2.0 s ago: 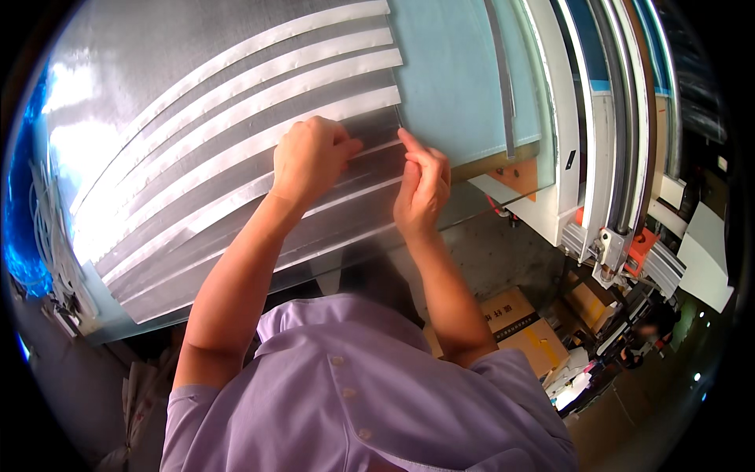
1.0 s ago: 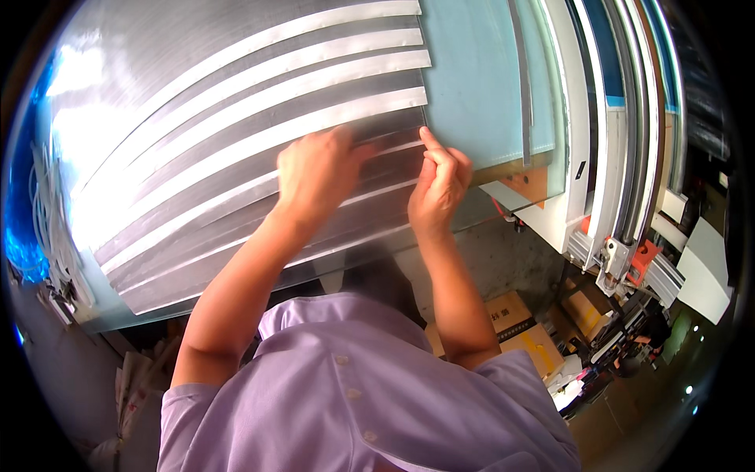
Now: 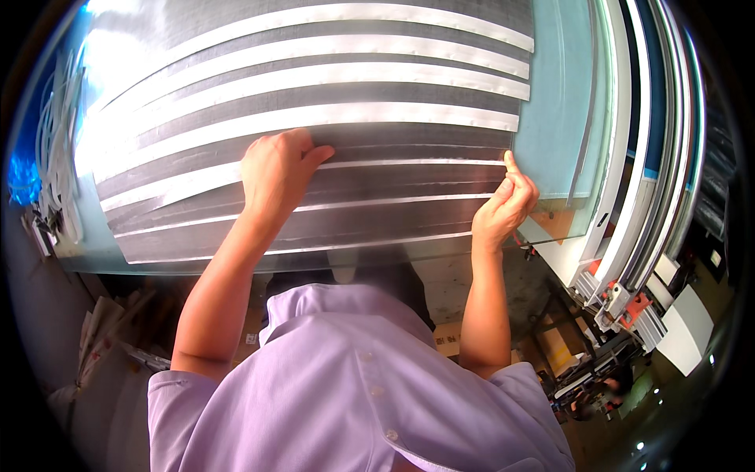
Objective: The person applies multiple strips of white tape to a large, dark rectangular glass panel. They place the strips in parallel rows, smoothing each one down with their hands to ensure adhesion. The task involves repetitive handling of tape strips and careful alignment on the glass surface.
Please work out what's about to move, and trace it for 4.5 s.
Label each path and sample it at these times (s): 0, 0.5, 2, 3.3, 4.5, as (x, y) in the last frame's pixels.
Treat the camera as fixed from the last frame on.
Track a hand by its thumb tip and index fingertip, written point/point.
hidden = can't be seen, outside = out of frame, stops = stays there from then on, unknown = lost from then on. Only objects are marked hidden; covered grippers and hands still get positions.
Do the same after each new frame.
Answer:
dark gray tape strip: (309, 158) (306, 154) (194, 179) (173, 186) (301, 181)
left hand: (326, 150)/(305, 161) (330, 147)/(306, 155) (130, 191)/(126, 199) (118, 195)/(115, 201) (199, 117)/(164, 94)
right hand: (509, 176)/(509, 172) (331, 96)/(360, 43) (346, 90)/(374, 52) (366, 86)/(386, 55) (276, 104)/(286, 57)

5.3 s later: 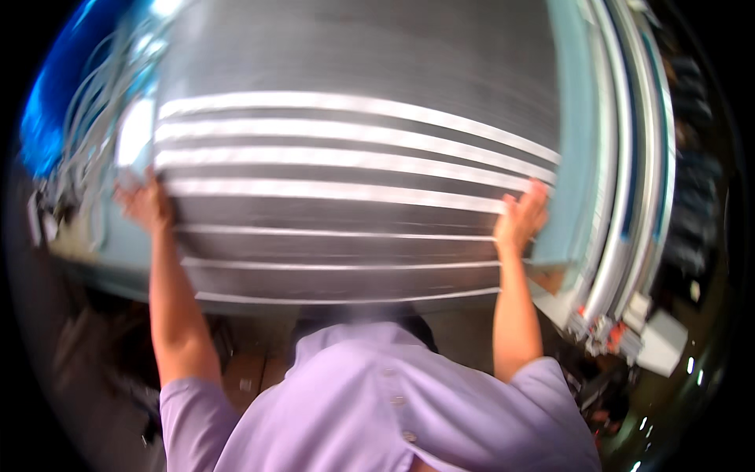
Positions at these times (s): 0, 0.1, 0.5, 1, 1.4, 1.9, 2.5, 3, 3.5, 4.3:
dark gray tape strip: hidden hidden (599, 157) (586, 154) (599, 164) (544, 251) (544, 325) (540, 325) (527, 277) (492, 278)
white tape backing liner: hidden hidden hidden hidden hidden (513, 186) (527, 243) (521, 243) (519, 216) (480, 276)
left hand: (146, 172)/(122, 172) (140, 175)/(118, 175) (181, 205)/(162, 196) (413, 261)/(415, 236) (446, 281)/(454, 259) (507, 320)/(505, 314) (530, 355)/(510, 356) (524, 354)/(508, 355) (541, 353)/(531, 340) (490, 277)/(482, 235)
right hand: (506, 194)/(534, 179) (502, 192)/(532, 177) (550, 227)/(554, 226) (553, 242)/(555, 246) (566, 251)/(567, 249) (520, 324)/(513, 318) (550, 345)/(527, 349) (545, 350)/(526, 352) (512, 286)/(502, 284) (625, 309)/(624, 296)

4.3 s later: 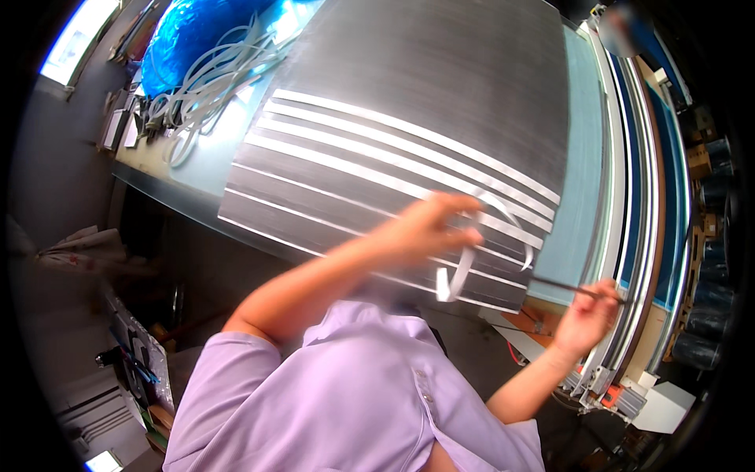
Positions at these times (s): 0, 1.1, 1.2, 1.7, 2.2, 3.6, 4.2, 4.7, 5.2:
dark gray tape strip: (478, 260) (444, 197) (450, 196) (465, 207) (476, 212) (454, 207) (447, 211) (447, 209) (424, 201)
white tape backing liner: (467, 254) (207, 102) stops
left hand: (466, 227)/(467, 206) (368, 178)/(367, 183) (373, 169)/(376, 164) (512, 233)/(503, 234) (515, 235)/(508, 239) (470, 215)/(457, 213) (469, 215)/(455, 214) (471, 216)/(457, 215) (476, 218)/(462, 215)
right hand: (609, 305)/(607, 291) (536, 250)/(536, 250) (533, 248)/(534, 252) (537, 252)/(532, 252) (536, 256)/(538, 254) (537, 255)/(538, 254) (551, 249)/(548, 250) (526, 204)/(550, 192) (495, 186)/(518, 174)

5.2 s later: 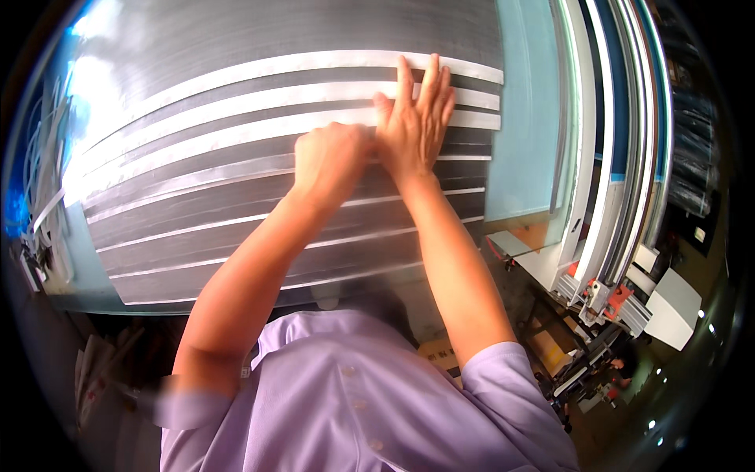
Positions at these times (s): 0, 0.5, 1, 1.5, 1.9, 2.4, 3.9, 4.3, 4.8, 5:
dark gray tape strip: (285, 164) (271, 173) (249, 177) (246, 174) (202, 182) (197, 181) (267, 158) stops
left hand: (375, 150)/(351, 154) (200, 180)/(186, 193) (206, 175)/(189, 190) (214, 172)/(198, 184) (124, 203)/(114, 212) (112, 204)/(103, 215) (98, 155)/(74, 152) (94, 167)/(75, 160) (85, 192)/(73, 190) (160, 217)/(141, 204)
right hand: (388, 91)/(421, 59) (381, 95)/(419, 62) (390, 95)/(423, 64) (217, 123)/(242, 71) (216, 122)/(243, 69) (219, 120)/(244, 69) (233, 112)/(251, 68) (452, 99)/(486, 74) (539, 158)/(545, 159) (542, 189)/(548, 193)

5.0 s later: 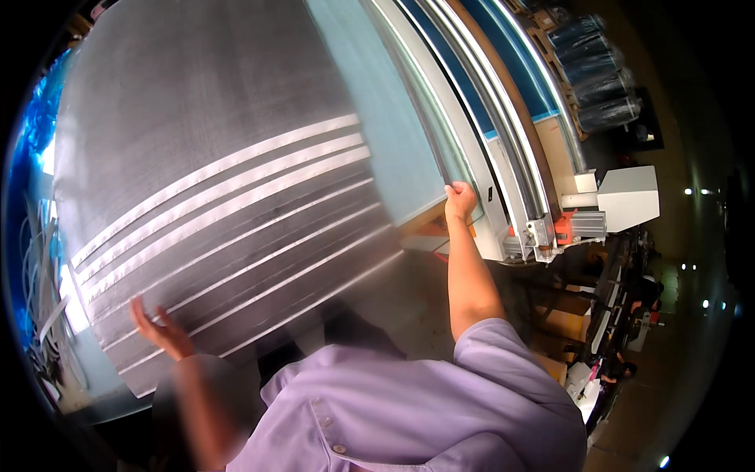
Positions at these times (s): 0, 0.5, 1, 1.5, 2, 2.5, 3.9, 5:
dark gray tape strip: (415, 94) (426, 96) (273, 253) (332, 293) (327, 273) (312, 301) (235, 213) (267, 194)
white tape backing liner: hidden hidden (244, 189) (281, 198) (288, 187) (279, 225) hidden hidden
left hand: (152, 307)/(135, 297) (273, 286)/(262, 261) (380, 301)/(363, 309) (387, 319)/(380, 332) (393, 321)/(380, 323) (394, 291)/(383, 267) (218, 212)/(215, 191) (333, 165)/(324, 173)
right hand: (449, 184)/(455, 184) (463, 185)/(463, 183) (408, 292)/(384, 288) (412, 302)/(386, 306) (370, 265)/(366, 269) (411, 263)/(382, 232) (351, 167)/(353, 164) (369, 168)/(371, 166)

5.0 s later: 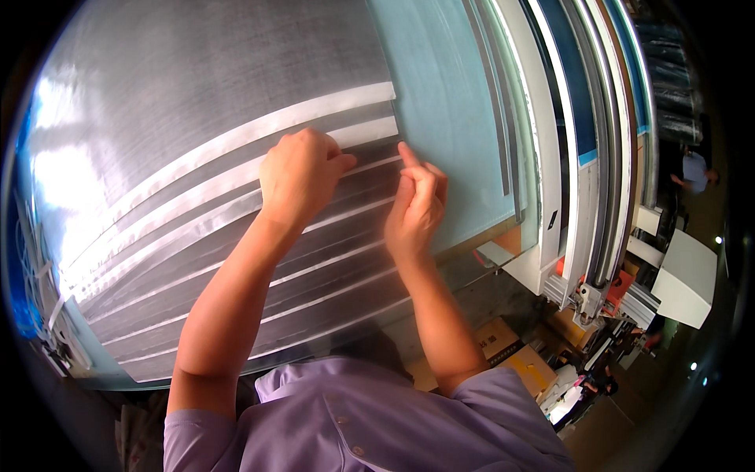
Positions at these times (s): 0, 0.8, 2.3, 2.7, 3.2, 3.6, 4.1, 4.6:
dark gray tape strip: (242, 208) (226, 214) (211, 218) (208, 217) (180, 238) (161, 240) (157, 243) (163, 235)
left hand: (346, 160)/(332, 169) (237, 200)/(223, 212) (225, 203)/(207, 221) (231, 198)/(213, 215) (112, 283)/(109, 292) (92, 284)/(91, 290) (94, 281)/(92, 288) (84, 284)/(77, 284)
right hand: (402, 174)/(405, 171) (402, 170)/(404, 167) (345, 95)/(376, 50) (286, 95)/(318, 48) (223, 136)/(242, 88) (236, 128)/(251, 85) (243, 122)/(258, 85) (256, 114)/(267, 83)

